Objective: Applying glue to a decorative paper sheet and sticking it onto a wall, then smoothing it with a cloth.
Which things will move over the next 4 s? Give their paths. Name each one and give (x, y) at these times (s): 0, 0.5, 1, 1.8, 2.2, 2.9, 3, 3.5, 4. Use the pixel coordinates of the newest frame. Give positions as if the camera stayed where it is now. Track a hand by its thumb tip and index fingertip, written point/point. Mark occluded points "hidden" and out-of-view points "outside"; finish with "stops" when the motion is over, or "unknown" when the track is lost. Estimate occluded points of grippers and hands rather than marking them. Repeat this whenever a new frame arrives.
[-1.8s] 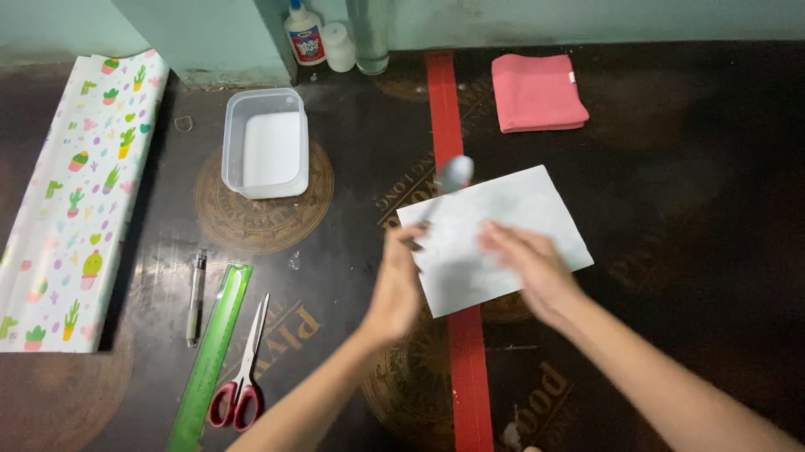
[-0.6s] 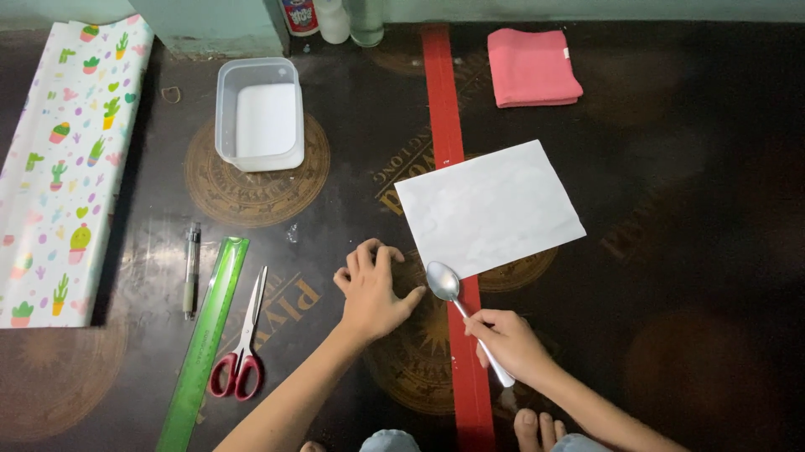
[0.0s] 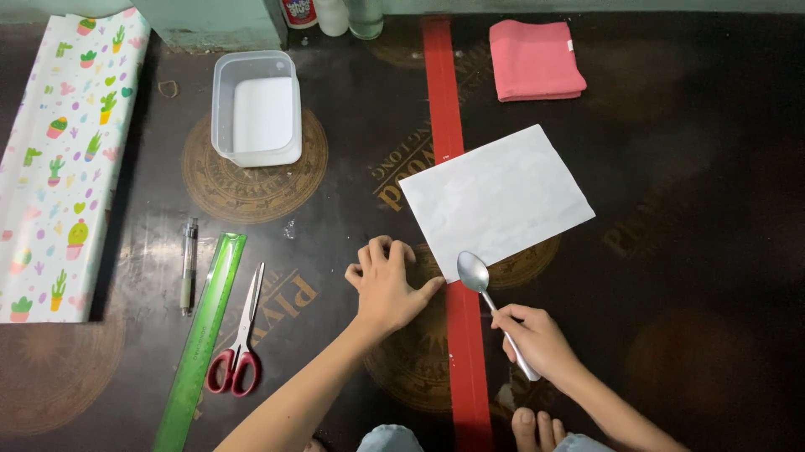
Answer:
metal spoon: (494, 311) (486, 319) (480, 322) (496, 320) (503, 320) (530, 297) (553, 290) (564, 279) (544, 270)
left hand: (441, 281)/(409, 264) (431, 280)/(412, 265) (408, 282)/(403, 267) (420, 284)/(408, 270) (440, 284)/(423, 274) (447, 291)/(425, 274) stops
right hand: (497, 319)/(495, 335) (486, 325)/(487, 347) (479, 325)/(485, 349) (498, 326)/(501, 347) (505, 321)/(507, 339) (540, 308)/(528, 317) (562, 297)/(549, 306) (567, 285)/(558, 290) (549, 276)/(540, 281)

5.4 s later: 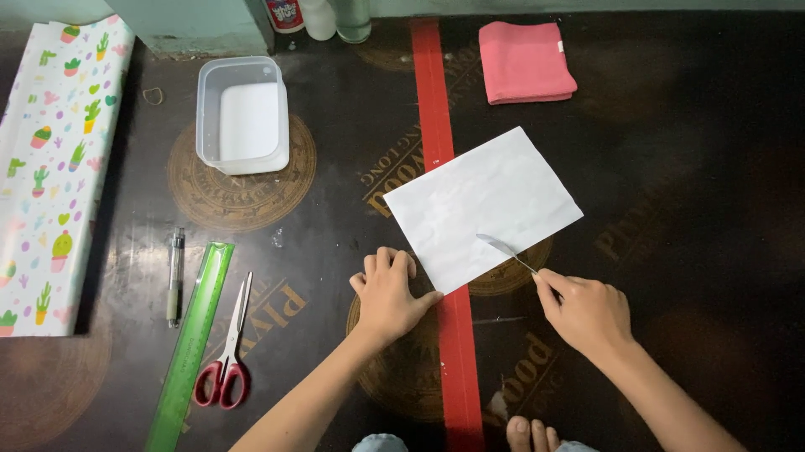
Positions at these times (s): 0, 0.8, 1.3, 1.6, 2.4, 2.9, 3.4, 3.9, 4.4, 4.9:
metal spoon: (528, 267) (550, 265) (526, 276) (554, 264) (499, 288) (499, 283) (524, 278) (518, 294) (524, 294) (585, 256)
small cactus-print paper sheet with white back: (483, 210) (483, 210) (483, 210) (483, 210) (483, 210) (483, 210) (497, 201) (491, 197) stops
left hand: (436, 300)/(411, 281) (436, 300)/(411, 280) (437, 301)/(413, 281) (435, 300)/(411, 280) (437, 298)/(412, 279) (436, 299)/(412, 281) (442, 292)/(414, 277) (443, 286)/(415, 270) (446, 286)/(416, 269) (450, 280)/(413, 268)
right hand: (542, 278)/(541, 282) (562, 279)/(563, 280) (531, 282)/(528, 289) (556, 273)/(552, 281) (504, 295)/(503, 304) (503, 290)/(502, 299) (529, 286)/(527, 298) (528, 302)/(524, 316) (532, 303)/(530, 314) (587, 261)/(579, 274)

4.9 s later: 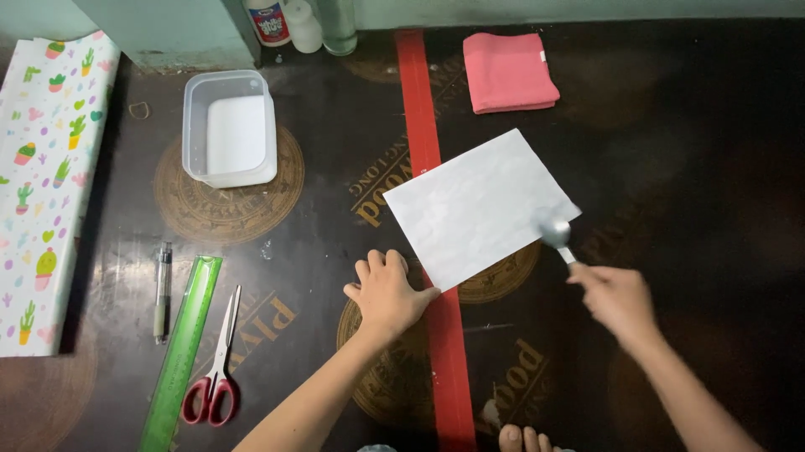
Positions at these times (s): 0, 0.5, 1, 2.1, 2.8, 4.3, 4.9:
metal spoon: (572, 262) (583, 234) (583, 229) (548, 201) (472, 201) (322, 145) (186, 169)
left hand: (439, 290)/(402, 278) (435, 296)/(406, 280) (434, 295)/(404, 279) (435, 294)/(406, 280) (432, 294)/(405, 279) (322, 182)/(347, 190) (201, 168)/(210, 171)
right hand: (574, 267)/(567, 280) (587, 244)/(583, 249) (583, 239)/(585, 244) (551, 211)/(548, 210) (493, 214)/(482, 216) (447, 240)/(451, 229) (545, 215)/(540, 216)

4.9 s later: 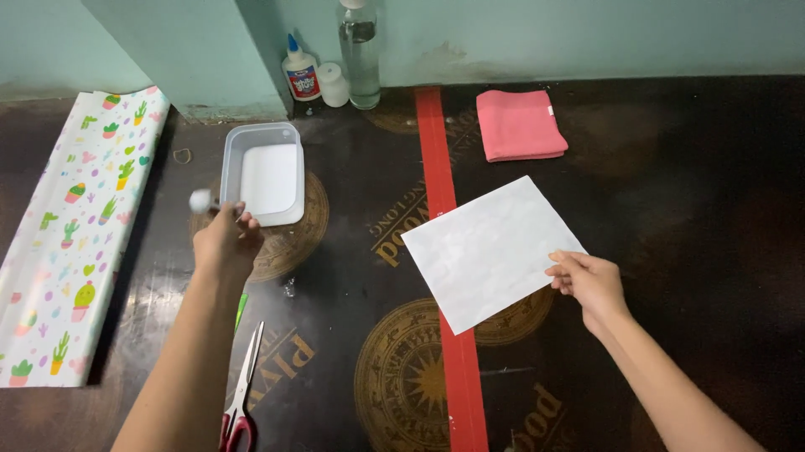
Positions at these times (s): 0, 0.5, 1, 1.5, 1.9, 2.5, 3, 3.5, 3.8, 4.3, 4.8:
metal spoon: (224, 208) (251, 188) (280, 195) (280, 183) stops
small cactus-print paper sheet with white back: (494, 252) (494, 252) (494, 252) (494, 252) (494, 252) (494, 252) (494, 252) (483, 250) (487, 251) (487, 251) (482, 240)
left hand: (237, 208)/(244, 210) (271, 215)/(279, 230) (272, 209)/(277, 227) (272, 215)/(255, 222) (282, 219)/(268, 224) (359, 243)/(346, 238) (365, 247)/(356, 240) (469, 294)/(464, 270) (443, 300)/(439, 281) (432, 298)/(430, 283) (441, 291)/(438, 278)
right hand: (557, 257)/(553, 257) (547, 266)/(547, 266) (548, 297)/(547, 294) (545, 287)/(534, 291) (550, 285)/(530, 289) (547, 285)/(533, 289) (548, 282)/(532, 285) (514, 266)/(512, 269) (526, 302)/(521, 300) (523, 297)/(515, 299) (525, 280)/(511, 281)

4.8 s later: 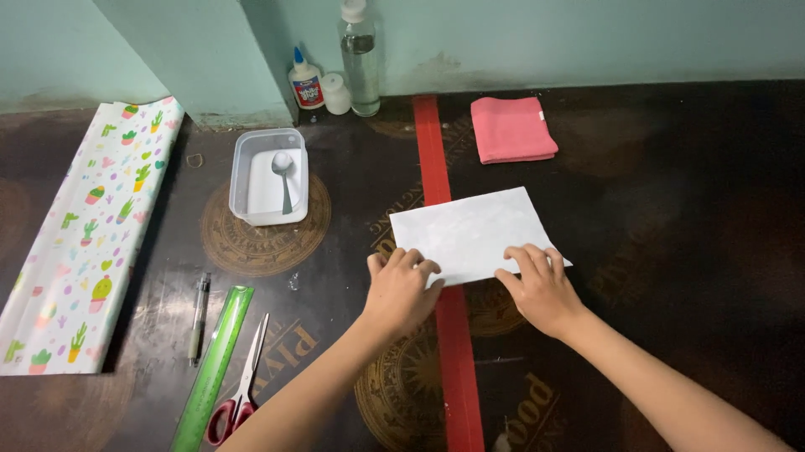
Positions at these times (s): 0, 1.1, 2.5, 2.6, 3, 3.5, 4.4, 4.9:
small cactus-print paper sheet with white back: (475, 239) (439, 172) (519, 230) (520, 267) (385, 189) (522, 222) (740, 17) outside
left hand: (436, 285)/(433, 273) (426, 155)/(423, 161) (531, 261)/(525, 261) (524, 253)/(517, 252) (380, 149)/(370, 151) (558, 214)/(548, 214) outside outside
right hand: (517, 276)/(504, 277) (554, 235)/(559, 211) (645, 254)/(667, 235) (666, 253)/(694, 230) (673, 251)/(686, 229) (717, 260)/(722, 237) (803, 79)/(783, 79) outside/(767, 27)

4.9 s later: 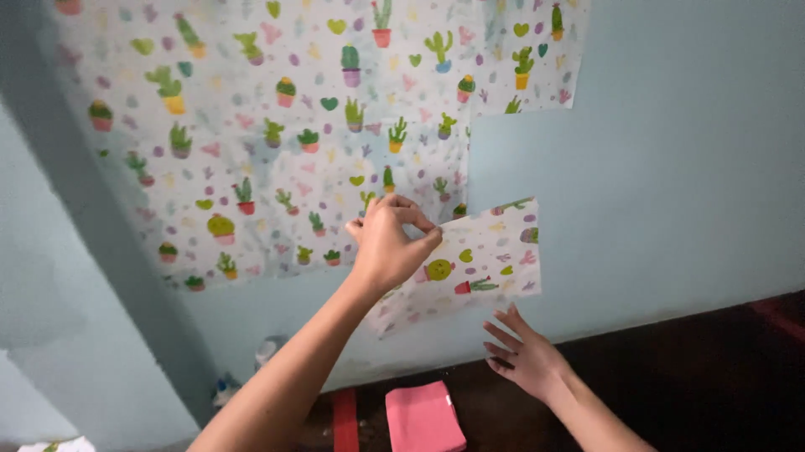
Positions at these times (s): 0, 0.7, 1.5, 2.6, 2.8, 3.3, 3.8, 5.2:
small cactus-print paper sheet with white back: (459, 267) (490, 214) (536, 189) (551, 160) (551, 152) (543, 152) (553, 156) (510, 155)
left hand: (436, 234)/(434, 245) (465, 180)/(457, 184) (459, 206)/(449, 196) (442, 127)/(450, 140) (443, 124)/(448, 130) (477, 134)/(475, 137) (486, 135)/(478, 135) (471, 126)/(469, 133)
right hand: (512, 305)/(496, 313) (536, 222)/(537, 225) (547, 154)/(547, 152) (559, 108)/(559, 114) (567, 99)/(567, 103) (570, 101)/(568, 103) (583, 106)/(583, 109) (549, 119)/(552, 118)

